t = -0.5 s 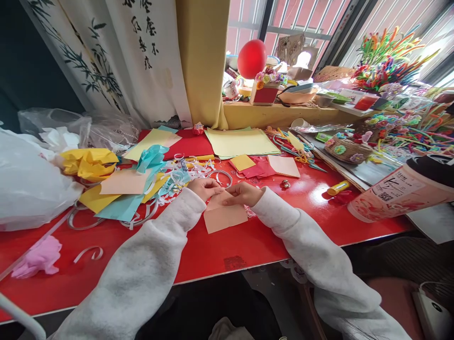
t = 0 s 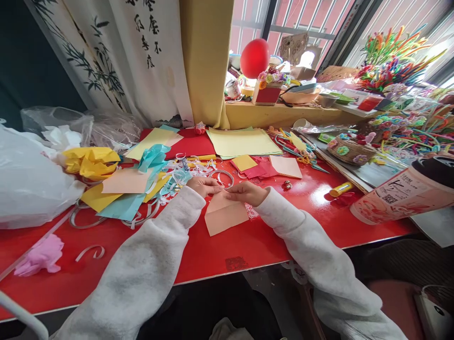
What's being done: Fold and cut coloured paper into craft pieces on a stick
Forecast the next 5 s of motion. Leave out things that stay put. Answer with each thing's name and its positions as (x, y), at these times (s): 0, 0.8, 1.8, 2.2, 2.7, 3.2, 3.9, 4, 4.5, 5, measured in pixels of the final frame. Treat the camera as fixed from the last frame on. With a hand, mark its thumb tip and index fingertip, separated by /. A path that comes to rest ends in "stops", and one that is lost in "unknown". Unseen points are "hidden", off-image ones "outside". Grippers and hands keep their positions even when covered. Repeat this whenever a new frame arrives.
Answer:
peach origami paper: (226, 213) (223, 214) (223, 186) (221, 194) (222, 197) (223, 197) (221, 193) (225, 195) (228, 199) (230, 201)
left hand: (226, 187)/(222, 190) (226, 189)/(218, 191) (224, 175)/(219, 168) (225, 179)/(223, 171) (225, 181)/(226, 171) (228, 183)/(226, 179) (223, 179)/(223, 171) (225, 184)/(225, 176) (229, 187)/(229, 176) (229, 189)/(229, 178)
right hand: (225, 197)/(230, 204) (229, 203)/(224, 201) (237, 176)/(236, 173) (234, 180)/(233, 181) (234, 182)/(231, 177) (235, 180)/(230, 179) (234, 181)/(230, 176) (235, 179)/(232, 175) (234, 177)/(233, 179) (234, 175)/(234, 179)

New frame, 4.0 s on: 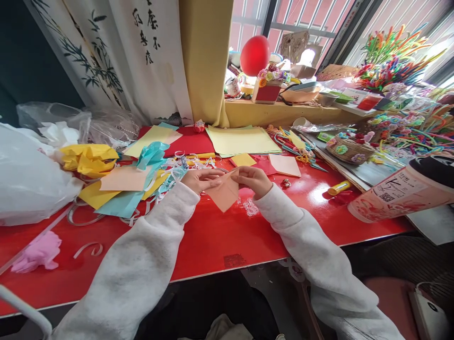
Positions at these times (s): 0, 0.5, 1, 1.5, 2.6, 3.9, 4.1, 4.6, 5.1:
peach origami paper: (223, 193) (227, 196) (228, 198) (229, 199) (230, 197) stops
left hand: (224, 182)/(223, 174) (228, 184)/(228, 174) (228, 187)/(228, 175) (229, 187)/(227, 182) (231, 187)/(227, 192) (232, 190)/(230, 190) (233, 194)/(231, 193) stops
right hand: (233, 177)/(231, 173) (233, 175)/(232, 177) (233, 172)/(233, 176) (233, 174)/(232, 175) (232, 180)/(229, 177) (238, 166)/(233, 173) (234, 174)/(234, 175) (232, 176)/(235, 179) (230, 185)/(232, 186)

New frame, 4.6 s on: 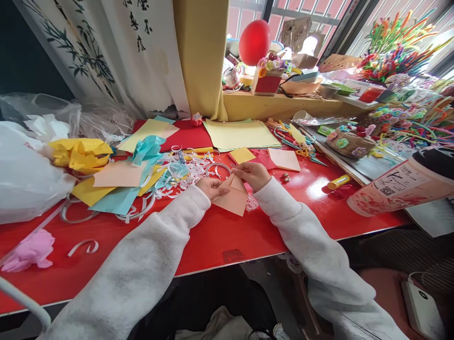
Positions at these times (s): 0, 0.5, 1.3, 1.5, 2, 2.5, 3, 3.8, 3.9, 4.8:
peach origami paper: (233, 195) (231, 193) (231, 193) (232, 192) (235, 191) (227, 172) (231, 156) (234, 167) (234, 167) (238, 167)
left hand: (232, 190)/(230, 187) (233, 191)/(227, 187) (230, 190)/(224, 190) (231, 189)/(227, 190) (224, 178)/(220, 185) (208, 161)/(203, 162) (218, 168)/(206, 159) (215, 173)/(219, 162) (216, 174)/(220, 164) (224, 170)/(222, 174)
right hand: (231, 170)/(233, 174) (229, 179)/(231, 181) (229, 178)/(232, 178) (229, 176)/(233, 177) (229, 174)/(232, 179) (257, 145)/(250, 147) (225, 167)/(222, 174) (224, 173)/(222, 178) (223, 173)/(221, 179) (226, 167)/(225, 175)

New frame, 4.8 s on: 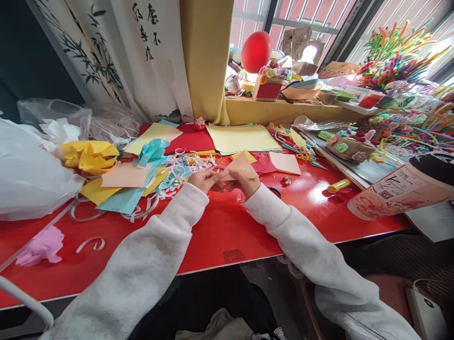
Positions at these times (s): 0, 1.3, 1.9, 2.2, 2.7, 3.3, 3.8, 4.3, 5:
peach origami paper: (239, 169) (244, 167) (242, 167) (245, 166) (244, 166) (238, 164) (224, 178) (219, 171) (219, 173)
right hand: (228, 169)/(227, 177) (231, 166)/(230, 173) (229, 168)/(230, 173) (231, 166)/(232, 171) (231, 168)/(230, 173) (226, 176)/(227, 179) (221, 192)/(222, 192) (224, 180)/(225, 185) (222, 185)/(225, 190)

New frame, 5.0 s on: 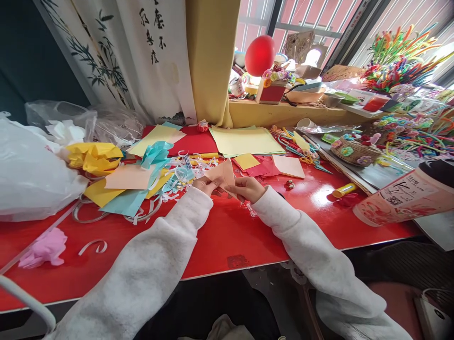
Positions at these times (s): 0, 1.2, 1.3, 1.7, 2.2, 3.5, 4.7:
peach origami paper: (223, 177) (227, 185) (227, 184) (227, 193) (228, 196) (225, 184) (231, 175)
left hand: (227, 177)/(223, 181) (226, 183)/(225, 183) (226, 183)/(224, 183) (227, 183)/(221, 187) (227, 177)/(223, 181) (228, 182)/(223, 183) (227, 188)/(227, 185)
right hand: (226, 188)/(229, 194) (233, 177)/(232, 178) (232, 179)/(230, 181) (228, 186)/(233, 190) (225, 188)/(230, 195) (228, 178)/(226, 177) (231, 184)/(231, 174)

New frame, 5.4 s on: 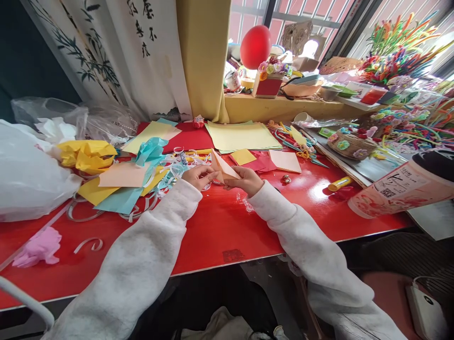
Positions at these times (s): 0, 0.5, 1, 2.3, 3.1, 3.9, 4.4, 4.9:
left hand: (220, 174)/(216, 175) (220, 173)/(215, 175) (219, 175)/(214, 173) (220, 175)/(215, 172) (228, 182)/(221, 178) (220, 171)/(212, 175) (218, 168)/(209, 166) (217, 169)/(209, 169)
right hand: (223, 182)/(221, 174) (225, 173)/(220, 172) (222, 176)/(220, 176) (223, 176)/(221, 175) (225, 173)/(227, 179) (230, 167)/(223, 167) (222, 182)/(218, 177) (217, 182)/(218, 181)

